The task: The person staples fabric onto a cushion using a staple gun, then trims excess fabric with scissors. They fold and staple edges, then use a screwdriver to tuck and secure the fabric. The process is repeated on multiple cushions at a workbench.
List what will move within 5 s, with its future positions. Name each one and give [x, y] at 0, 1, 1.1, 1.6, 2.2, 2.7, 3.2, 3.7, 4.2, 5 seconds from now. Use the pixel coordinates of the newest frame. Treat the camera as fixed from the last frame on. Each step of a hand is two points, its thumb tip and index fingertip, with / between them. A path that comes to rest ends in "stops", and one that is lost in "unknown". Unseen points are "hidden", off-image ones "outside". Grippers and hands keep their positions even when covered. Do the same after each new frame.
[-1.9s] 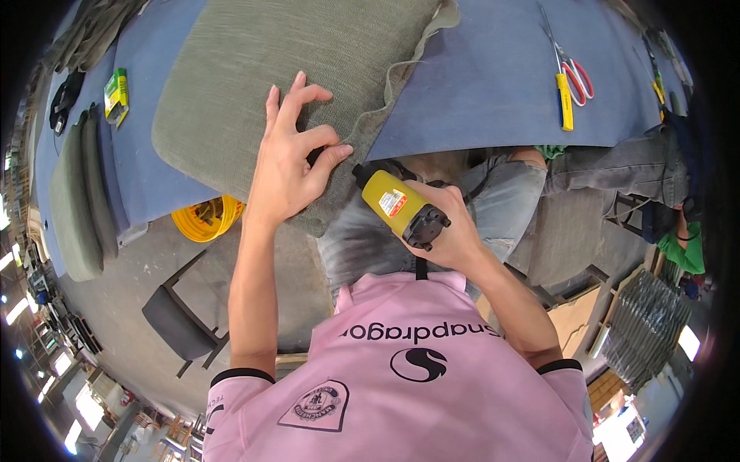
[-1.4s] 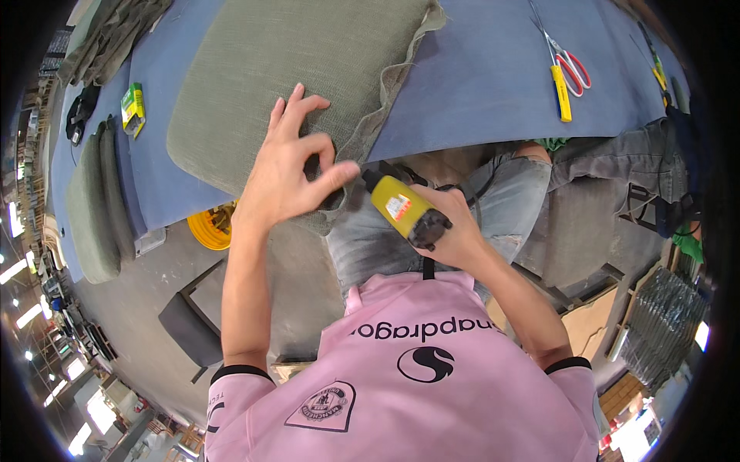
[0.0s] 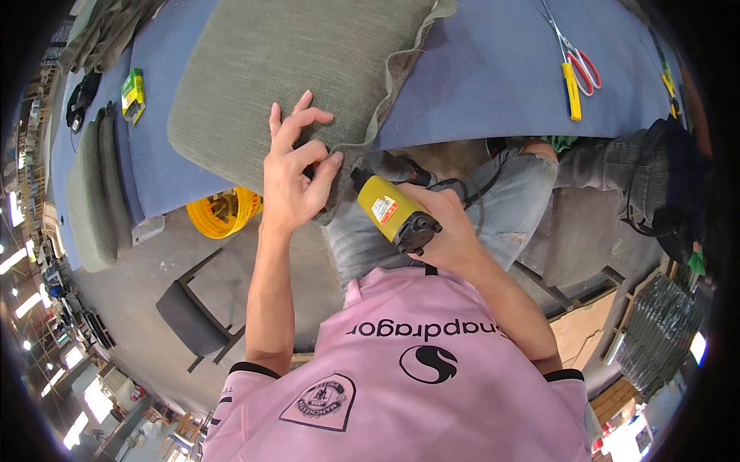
olive-green fabric seat cushion: [298, 72] [293, 82] [291, 87] [291, 77] [291, 88] [289, 78] [290, 89] [292, 94] [288, 78] [390, 168]
yellow and black staple gun: [393, 211] [391, 219] [392, 220] [402, 226] [387, 231] [384, 246] [380, 239] [382, 244] [515, 142] [539, 31]
left hand: [331, 161]/[316, 171] [333, 171]/[315, 180] [333, 172]/[314, 182] [332, 185]/[303, 182] [325, 182]/[302, 192] [326, 193]/[307, 191] [322, 189]/[299, 196] [328, 196]/[305, 199] [306, 209]/[313, 171] [219, 146]/[201, 134]
right hand: [398, 241]/[392, 203] [395, 248]/[390, 210] [393, 250]/[389, 209] [395, 255]/[393, 214] [393, 257]/[382, 220] [383, 274]/[376, 233] [377, 265]/[370, 225] [379, 268]/[374, 233] [486, 173]/[500, 141] [548, 104]/[536, 101]

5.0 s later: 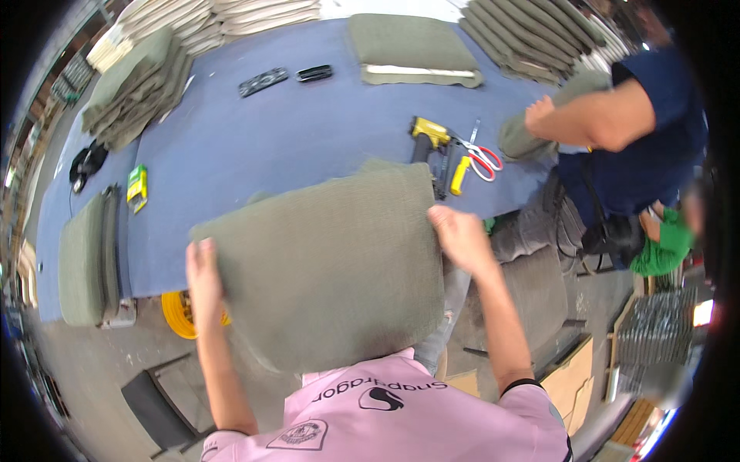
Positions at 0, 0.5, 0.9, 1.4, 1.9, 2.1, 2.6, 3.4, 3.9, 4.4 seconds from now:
olive-green fabric seat cushion: [330, 268] [337, 260] [332, 260] [317, 267] [310, 268] [312, 269] [306, 269] [318, 264] [325, 266] [331, 270]
yellow-handled screwdriver-like tool: [466, 159] [497, 172] [425, 116] [254, 125] [203, 153] [206, 152] [205, 155] [259, 142] [262, 140] [277, 135]
left hand: [210, 242]/[196, 230] [246, 212]/[235, 188] [255, 211]/[237, 187] [256, 215]/[215, 184] [256, 213]/[203, 192] [257, 212]/[200, 194] [256, 211]/[197, 196] [245, 209]/[229, 187] [247, 210]/[247, 197] [246, 209]/[248, 199]
right hand: [443, 202]/[441, 203] [489, 164]/[500, 166] [417, 100]/[408, 108] [238, 123]/[241, 130] [194, 168]/[203, 167] [198, 174]/[209, 176] [196, 172]/[204, 175] [252, 131]/[257, 139] [256, 125]/[261, 133] [270, 122]/[274, 130]

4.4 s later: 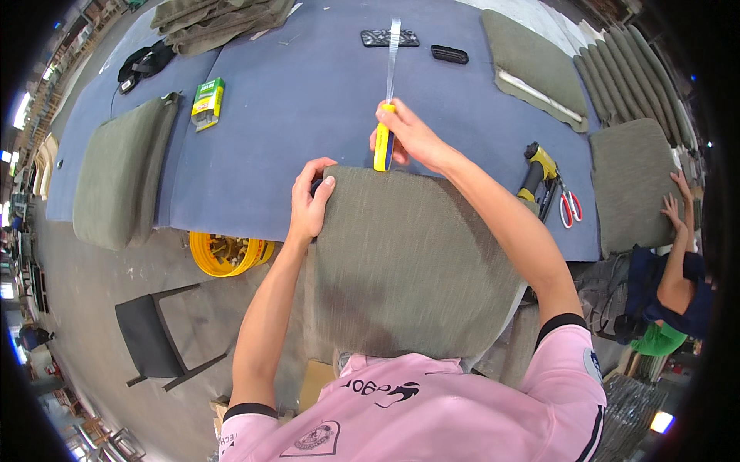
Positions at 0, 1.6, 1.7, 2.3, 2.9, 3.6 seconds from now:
yellow-handled screwdriver-like tool: [387, 106] [458, 79] [472, 73] [443, 116] [475, 103] [488, 130]
right hand: [390, 91]/[388, 100] [446, 89]/[441, 96] [460, 70]/[454, 77] [436, 129]/[432, 138] [465, 109]/[456, 116] [493, 131]/[485, 132]

